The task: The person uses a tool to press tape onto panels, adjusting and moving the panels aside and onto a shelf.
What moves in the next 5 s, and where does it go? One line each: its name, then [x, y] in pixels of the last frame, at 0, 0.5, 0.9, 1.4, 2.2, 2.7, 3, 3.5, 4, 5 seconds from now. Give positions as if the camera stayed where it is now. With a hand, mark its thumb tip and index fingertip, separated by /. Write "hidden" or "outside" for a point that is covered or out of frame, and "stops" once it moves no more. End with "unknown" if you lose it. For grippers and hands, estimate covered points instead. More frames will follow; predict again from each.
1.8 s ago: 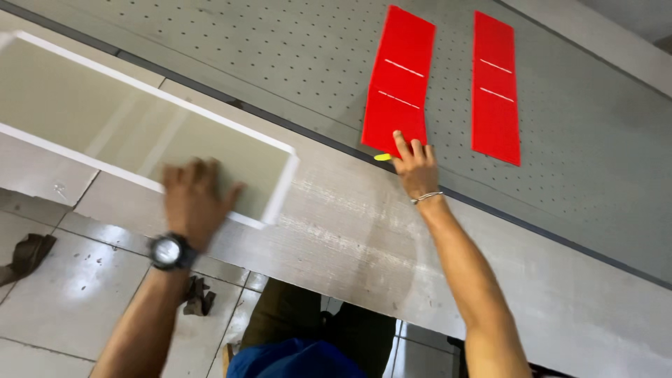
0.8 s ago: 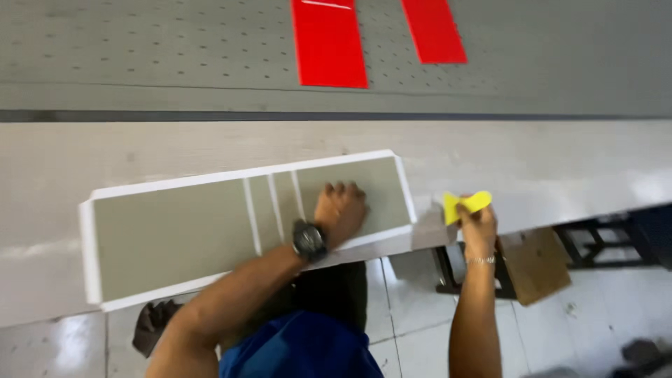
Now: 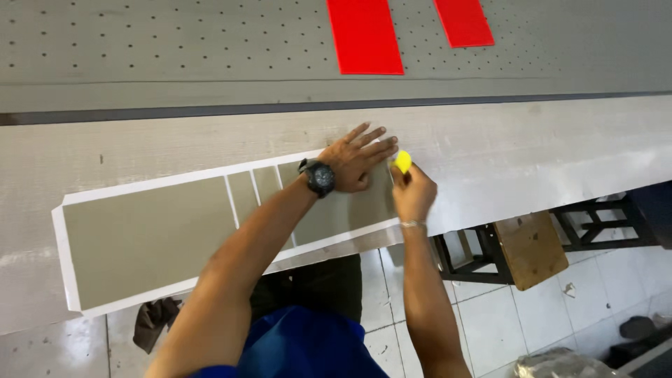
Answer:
yellow plastic scraper: [402, 163] [388, 195] [407, 178] [410, 201] [393, 128] [389, 125] [390, 122] [373, 168] [396, 134] [399, 150]
red-covered cardboard panel: [231, 226] [228, 226] [232, 224] [235, 222] [238, 214] [241, 213] [240, 213] [238, 210] [235, 212] [294, 215]
left hand: [364, 175]/[395, 147] [384, 165]/[389, 171] [379, 148]/[383, 150] [376, 148]/[382, 149] [341, 182]/[307, 140] [341, 182]/[316, 143] [341, 182]/[320, 158] [342, 181]/[322, 161] [325, 204]/[317, 169] [318, 211]/[303, 171]
right hand: [396, 169]/[400, 170] [388, 201]/[390, 201] [395, 184]/[396, 181] [401, 199]/[400, 198] [388, 138]/[394, 134] [384, 136]/[387, 130] [381, 129]/[383, 125] [383, 177]/[370, 167] [395, 139]/[396, 140] [395, 155]/[394, 149]

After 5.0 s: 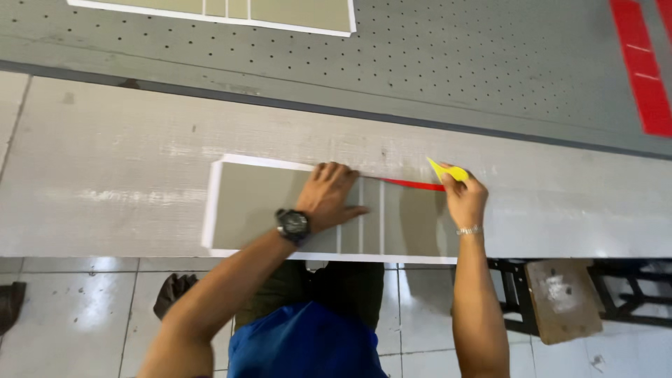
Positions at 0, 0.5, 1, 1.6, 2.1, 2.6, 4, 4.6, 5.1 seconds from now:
yellow plastic scraper: [447, 172] [418, 223] [416, 185] [442, 211] [438, 174] [399, 216] [379, 183] [321, 206] [360, 173]
red-covered cardboard panel: [341, 213] [366, 219] [361, 219] [373, 224] [418, 224] [416, 226] [418, 227] [417, 226] [433, 227]
left hand: [364, 214]/[357, 175] [378, 212]/[379, 188] [372, 221]/[374, 192] [340, 204]/[346, 162] [362, 207]/[356, 172] [358, 205]/[356, 178] [336, 220]/[338, 194] [340, 250]/[334, 225] [341, 242]/[337, 223]
right hand: [443, 177]/[443, 171] [428, 226]/[419, 218] [417, 193]/[417, 189] [440, 211]/[440, 207] [428, 179]/[428, 171] [407, 224]/[398, 216] [376, 184]/[379, 184] [325, 207]/[316, 201] [362, 181]/[363, 176]

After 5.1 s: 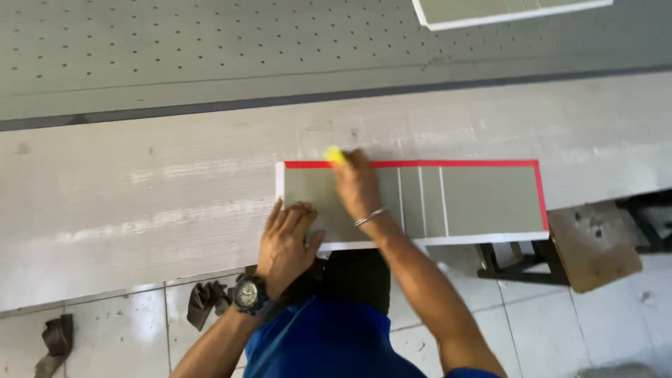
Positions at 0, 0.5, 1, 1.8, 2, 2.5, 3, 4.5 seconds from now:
yellow plastic scraper: [336, 156] [581, 187] [543, 229] [499, 204] [486, 202] [364, 220] [484, 193] [445, 175]
red-covered cardboard panel: [412, 203] [411, 207] [379, 225] [182, 178] [259, 204] [289, 208] [283, 226] [276, 239]
left hand: [323, 233]/[316, 215] [345, 208]/[324, 203] [382, 210]/[372, 169] [241, 207]/[244, 211] [338, 267]/[343, 265] [345, 197]/[351, 183] [340, 217]/[347, 202] [412, 174]/[416, 169]
right hand: [339, 164]/[340, 159] [573, 188]/[574, 195] [535, 227]/[538, 228] [489, 205]/[496, 206] [476, 201]/[485, 201] [364, 223]/[366, 218] [473, 194]/[481, 190] [438, 183]/[444, 181]

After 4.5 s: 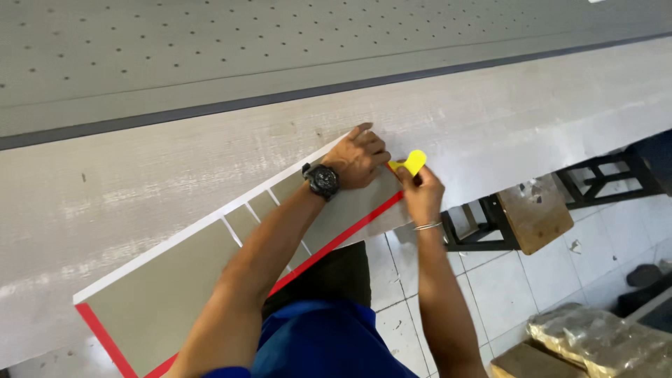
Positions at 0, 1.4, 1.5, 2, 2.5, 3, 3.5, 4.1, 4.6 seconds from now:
yellow plastic scraper: [410, 164] [434, 210] [432, 205] [384, 152] [407, 127] [392, 167] [428, 144] [416, 152] [415, 158]
red-covered cardboard panel: [247, 252] [243, 248] [237, 262] [232, 261] [254, 210] [265, 197] [262, 198] [258, 199] [257, 200]
left hand: [378, 167]/[382, 161] [369, 151]/[370, 154] [368, 164]/[370, 166] [311, 213]/[280, 176] [338, 190]/[322, 161] [353, 180]/[337, 163] [342, 190]/[336, 161] stops
right hand: [403, 172]/[409, 170] [425, 217]/[424, 215] [426, 209]/[425, 205] [377, 159]/[383, 157] [399, 137]/[406, 129] [401, 174]/[393, 164] [423, 148]/[424, 142] [416, 152]/[412, 145] [403, 158]/[396, 155]

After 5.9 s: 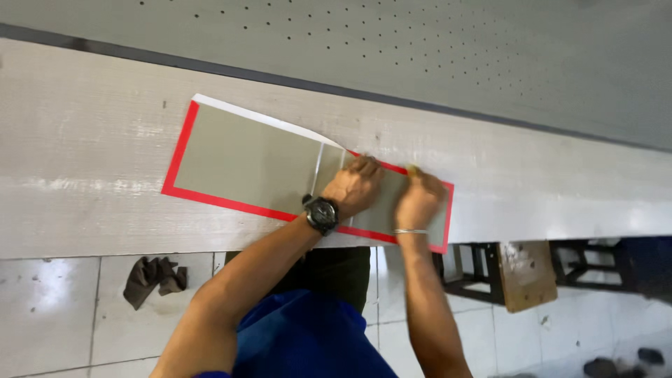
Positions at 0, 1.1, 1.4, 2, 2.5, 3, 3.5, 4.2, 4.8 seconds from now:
yellow plastic scraper: [413, 171] [390, 185] [433, 166] [360, 183] [331, 157] [400, 153] [329, 159] [268, 192] [318, 140]
red-covered cardboard panel: [313, 181] [358, 198] [358, 198] [349, 201] [344, 210] [330, 209] [349, 209] [340, 214] [354, 219]
left hand: [377, 180]/[380, 173] [366, 185]/[358, 156] [353, 198]/[353, 161] [337, 185]/[342, 166] [312, 183]/[299, 154] [299, 198]/[295, 162] [287, 185]/[291, 167] [239, 168]/[244, 158] [232, 167]/[240, 160]
right hand: [416, 180]/[421, 176] [394, 189]/[385, 182] [424, 171]/[426, 165] [359, 187]/[354, 179] [337, 162]/[326, 156] [393, 161]/[394, 155] [333, 169]/[332, 160] [278, 187]/[267, 185] [320, 147]/[327, 142]

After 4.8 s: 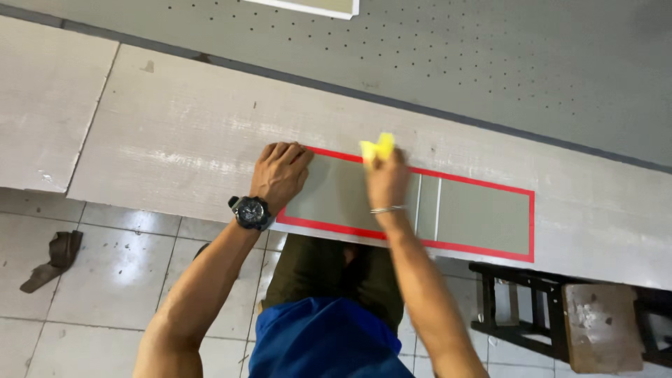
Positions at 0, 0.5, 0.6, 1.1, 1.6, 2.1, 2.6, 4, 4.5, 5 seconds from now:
yellow plastic scraper: [378, 149] [541, 223] [529, 220] [595, 193] [517, 119] [528, 131] [542, 193] [521, 261] [518, 173] [505, 225]
red-covered cardboard panel: [407, 208] [417, 203] [420, 202] [457, 158] [556, 9] outside stops
white-edged cardboard panel: [310, 5] [310, 5] [310, 5] [310, 5] outside [401, 3] [406, 155] [420, 183] [396, 197] [377, 195]
left hand: [302, 162]/[309, 157] [296, 160]/[302, 153] [295, 160]/[303, 152] [308, 93]/[308, 74] [341, 36]/[331, 9] [354, 79]/[348, 55] [348, 208]/[347, 181] [453, 207]/[476, 193] [464, 220]/[475, 204] [493, 202]/[510, 206]
right hand: [379, 155]/[386, 151] [538, 221]/[540, 230] [526, 219]/[529, 226] [593, 192]/[591, 211] [534, 113]/[527, 113] [529, 138]/[537, 136] [537, 193]/[554, 189] [515, 256]/[518, 257] [508, 179]/[516, 187] [501, 231]/[506, 228]

